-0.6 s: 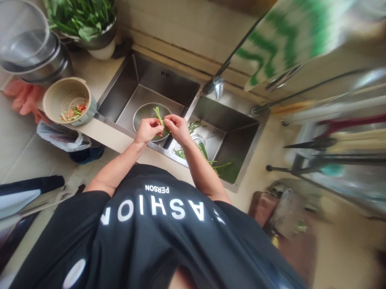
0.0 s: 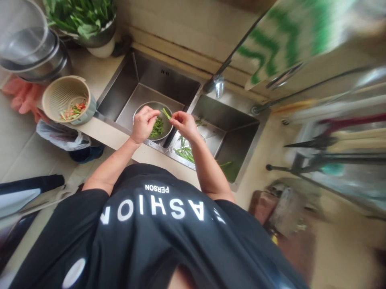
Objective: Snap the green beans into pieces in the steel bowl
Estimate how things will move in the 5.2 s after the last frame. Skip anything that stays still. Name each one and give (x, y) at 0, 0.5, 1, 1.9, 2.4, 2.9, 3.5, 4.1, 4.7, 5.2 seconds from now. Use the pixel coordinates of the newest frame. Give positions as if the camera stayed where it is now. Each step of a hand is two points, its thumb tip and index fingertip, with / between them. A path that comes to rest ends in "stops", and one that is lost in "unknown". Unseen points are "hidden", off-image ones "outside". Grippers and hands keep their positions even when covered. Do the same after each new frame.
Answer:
green bean: (168, 115) (165, 119) (173, 115) (162, 116) (162, 117) (158, 120) (158, 121) (155, 114) hidden hidden
left hand: (158, 118)/(160, 114) (165, 120)/(162, 123) (154, 113)/(156, 111) (164, 120)/(162, 118) (163, 123)/(161, 121) (160, 122)/(157, 120) (163, 125)/(159, 120) (156, 115)/(155, 116) (150, 114)/(152, 115) (154, 113)/(150, 116)
right hand: (169, 121)/(171, 122) (167, 121)/(165, 124) (172, 104)/(169, 108) (165, 122)/(163, 123) (163, 119)/(165, 124) (183, 106)/(180, 113) (161, 125)/(159, 128) (160, 117)/(158, 113) unknown

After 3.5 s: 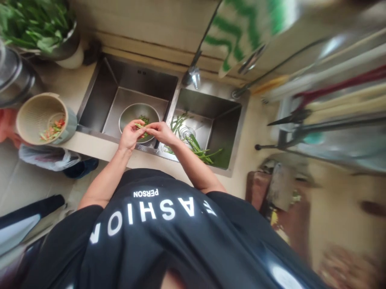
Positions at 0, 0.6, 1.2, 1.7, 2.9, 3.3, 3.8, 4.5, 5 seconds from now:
green bean: (141, 126) (138, 119) hidden hidden hidden hidden hidden hidden hidden
green bean: hidden hidden hidden (188, 121) (132, 125) (132, 123) (135, 126) stops
left hand: (147, 129)/(143, 125) (139, 120)/(138, 121) (135, 119)/(137, 119) (138, 117)/(136, 121) (133, 130)/(133, 126) (133, 128)/(131, 124) (134, 128)/(133, 125) (134, 125)/(130, 122) (138, 127)/(134, 126)
right hand: (145, 129)/(144, 132) (145, 120)/(142, 117) unknown

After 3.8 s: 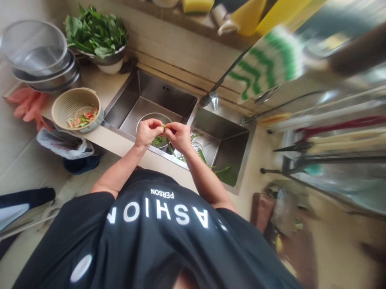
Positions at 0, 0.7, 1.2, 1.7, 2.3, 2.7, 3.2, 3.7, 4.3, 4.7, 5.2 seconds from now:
left hand: (164, 128)/(162, 126) (164, 126)/(160, 123) (167, 128)/(163, 127) (165, 129)/(163, 127) (167, 132)/(166, 130) (170, 132)/(167, 128) (170, 133)/(169, 131) (171, 132)/(167, 131) (170, 131)/(168, 129) (167, 129)/(163, 127) (169, 132)/(166, 128)
right hand: (165, 129)/(162, 131) (166, 129)/(162, 130) (167, 130)/(164, 131) (166, 130)/(164, 134) (168, 132)/(165, 134) (169, 131)/(166, 133) (171, 129)/(167, 130) (170, 123)/(167, 127) (172, 119)/(170, 125) (168, 130)/(167, 132) (169, 131)/(169, 132)

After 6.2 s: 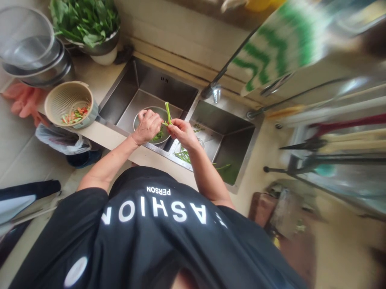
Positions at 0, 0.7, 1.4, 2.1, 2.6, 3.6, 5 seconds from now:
green bean: (168, 118) (167, 119) (161, 119) (164, 121) (167, 121) (168, 126) (165, 125)
left hand: (161, 124)/(162, 125) (165, 126)/(162, 125) (164, 127)/(162, 125) (164, 131)/(161, 129) (165, 127)/(161, 125) (159, 122)/(154, 122) (162, 123)/(165, 122)
right hand: (165, 125)/(168, 129) (165, 125)/(167, 125) (162, 126)/(163, 126) (162, 126)/(162, 128) (165, 122)/(164, 125) (173, 115)/(174, 121) (167, 126)/(164, 127)

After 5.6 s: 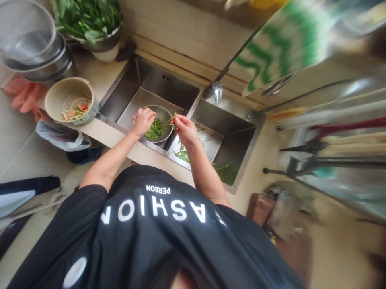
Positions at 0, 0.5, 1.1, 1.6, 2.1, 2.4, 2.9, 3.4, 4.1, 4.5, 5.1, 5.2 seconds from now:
green bean: (173, 120) (170, 119) (168, 120) (166, 123) (163, 121) (163, 121) (162, 123) (157, 123) (159, 125) (160, 123) (159, 120) (160, 117)
left hand: (154, 116)/(156, 116) (168, 123)/(169, 121) (166, 126)/(168, 128) (164, 129)/(166, 128) (164, 126)/(164, 125) (164, 127)/(164, 126) (166, 126)/(162, 125) (162, 122)/(157, 123) (165, 127)/(162, 123) (159, 124)/(160, 124) (157, 120)/(158, 122) (158, 118)/(158, 121)
right hand: (173, 117)/(172, 118) (171, 116)/(173, 118) (168, 123)/(166, 125) (167, 128)/(163, 127) (165, 128)/(163, 128) (165, 127)/(163, 129) (166, 129)/(164, 131) (175, 122)/(173, 124) (164, 129)/(162, 131) (161, 126)/(158, 127) (162, 121)/(157, 122) (163, 120)/(158, 121)

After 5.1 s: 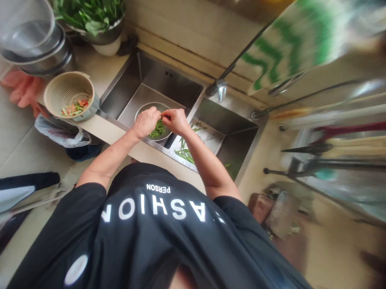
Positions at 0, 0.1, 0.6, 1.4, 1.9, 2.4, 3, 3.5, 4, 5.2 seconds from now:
green bean: (161, 117) (162, 115) (163, 112) (151, 107) (153, 117) (158, 116) (149, 113) (155, 117) (153, 119) hidden
left hand: (159, 117)/(160, 120) (160, 116)/(160, 119) (158, 114)/(159, 120) (149, 114)/(152, 115) (148, 121)/(150, 121) (156, 120)/(156, 121) (147, 118)/(148, 122) (155, 118)/(155, 123) (154, 128)/(154, 119) (152, 117)/(151, 114)
right hand: (164, 119)/(159, 120) (165, 118)/(160, 119) (163, 108)/(166, 111) (167, 106)/(170, 108) (166, 112)/(162, 112) (162, 117)/(157, 120) (174, 117)/(169, 116) (158, 119)/(156, 121) (162, 116)/(159, 115) (171, 114)/(168, 106)

